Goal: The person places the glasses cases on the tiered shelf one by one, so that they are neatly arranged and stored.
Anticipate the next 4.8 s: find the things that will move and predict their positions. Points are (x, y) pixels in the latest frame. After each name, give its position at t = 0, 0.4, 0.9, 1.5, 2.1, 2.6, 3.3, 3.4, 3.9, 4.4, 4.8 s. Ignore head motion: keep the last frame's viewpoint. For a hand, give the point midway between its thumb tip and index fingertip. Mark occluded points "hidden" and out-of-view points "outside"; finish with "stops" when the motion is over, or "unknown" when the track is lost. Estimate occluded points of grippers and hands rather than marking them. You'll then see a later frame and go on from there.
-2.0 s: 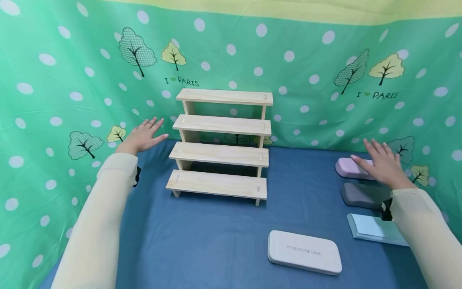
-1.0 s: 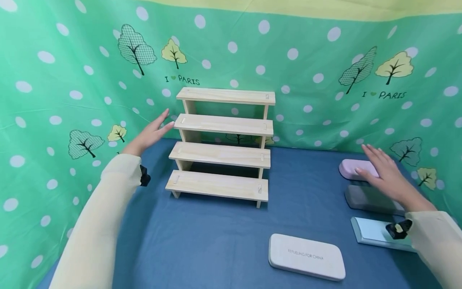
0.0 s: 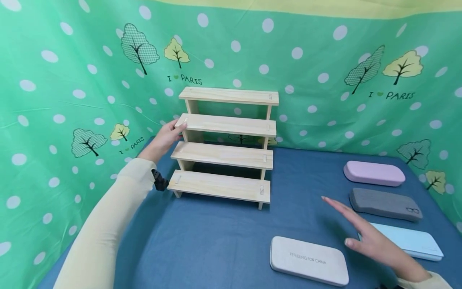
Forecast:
wooden tiered shelf: (224, 145) (225, 145) (225, 145) (236, 145) (248, 147) (252, 147) (254, 147) (255, 147) (262, 148) (268, 148) (270, 148)
white glasses case: (309, 260) (309, 260) (309, 260) (308, 260) (306, 258) (296, 255) (289, 251) (288, 250) (287, 240) (292, 222) (297, 201)
left hand: (181, 118) (180, 119) (181, 119) (192, 120) (203, 120) (206, 121) (208, 121) (209, 122) (216, 121) (223, 122) (225, 121)
right hand: (330, 214) (321, 241) (319, 256) (323, 260) (320, 263) (309, 258) (304, 251) (304, 250) (303, 240) (310, 222) (316, 203)

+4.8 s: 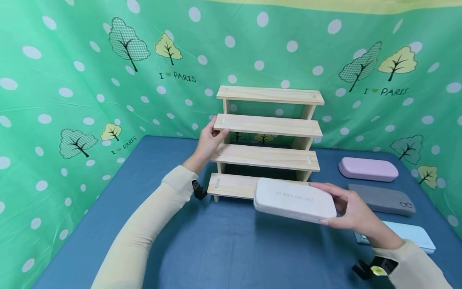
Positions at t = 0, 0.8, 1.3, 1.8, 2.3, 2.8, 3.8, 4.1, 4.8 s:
white glasses case: (295, 201) (303, 153) (297, 127) (291, 103) (280, 89) (270, 84) (272, 87) stops
right hand: (313, 202) (322, 153) (315, 125) (308, 101) (297, 84) (285, 77) (289, 81) (292, 80) (302, 78)

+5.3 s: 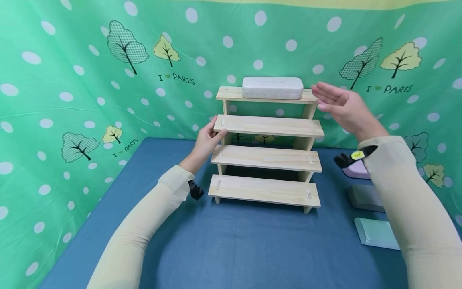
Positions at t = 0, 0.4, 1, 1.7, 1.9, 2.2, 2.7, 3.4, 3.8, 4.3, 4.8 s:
right hand: (316, 94) (329, 132) (363, 173) (398, 209) (411, 215) (418, 220) (422, 226) (411, 236) (407, 235) (408, 237) (403, 235)

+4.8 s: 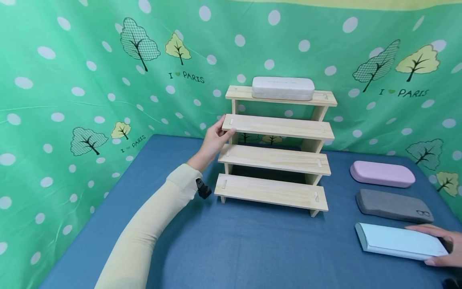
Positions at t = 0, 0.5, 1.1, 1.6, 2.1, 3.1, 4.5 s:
light blue glasses case: (401, 242) (387, 222) (360, 178) (332, 152) (308, 132) (279, 120) (277, 121)
right hand: (413, 242) (398, 222) (371, 180) (346, 153) (321, 131) (291, 117) (288, 119)

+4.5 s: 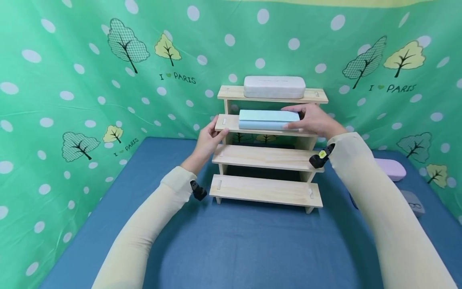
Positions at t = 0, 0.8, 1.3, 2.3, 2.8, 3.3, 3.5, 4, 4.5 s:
dark gray glasses case: (412, 203) (412, 203) (412, 203) (412, 203) (412, 203) (412, 203) (412, 203) (385, 198) (385, 199)
right hand: (280, 117) (286, 116) (316, 129) (393, 182) (413, 186) (404, 190) (402, 191) (398, 194) (395, 197)

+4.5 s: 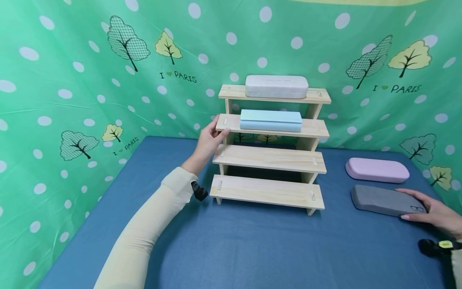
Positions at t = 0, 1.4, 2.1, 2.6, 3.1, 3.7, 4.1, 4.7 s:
dark gray glasses case: (389, 201) (389, 184) (363, 172) (326, 169) (294, 160) (278, 153) (273, 153) (271, 153)
right hand: (398, 199) (398, 187) (374, 176) (336, 170) (305, 159) (287, 151) (281, 151) (279, 151)

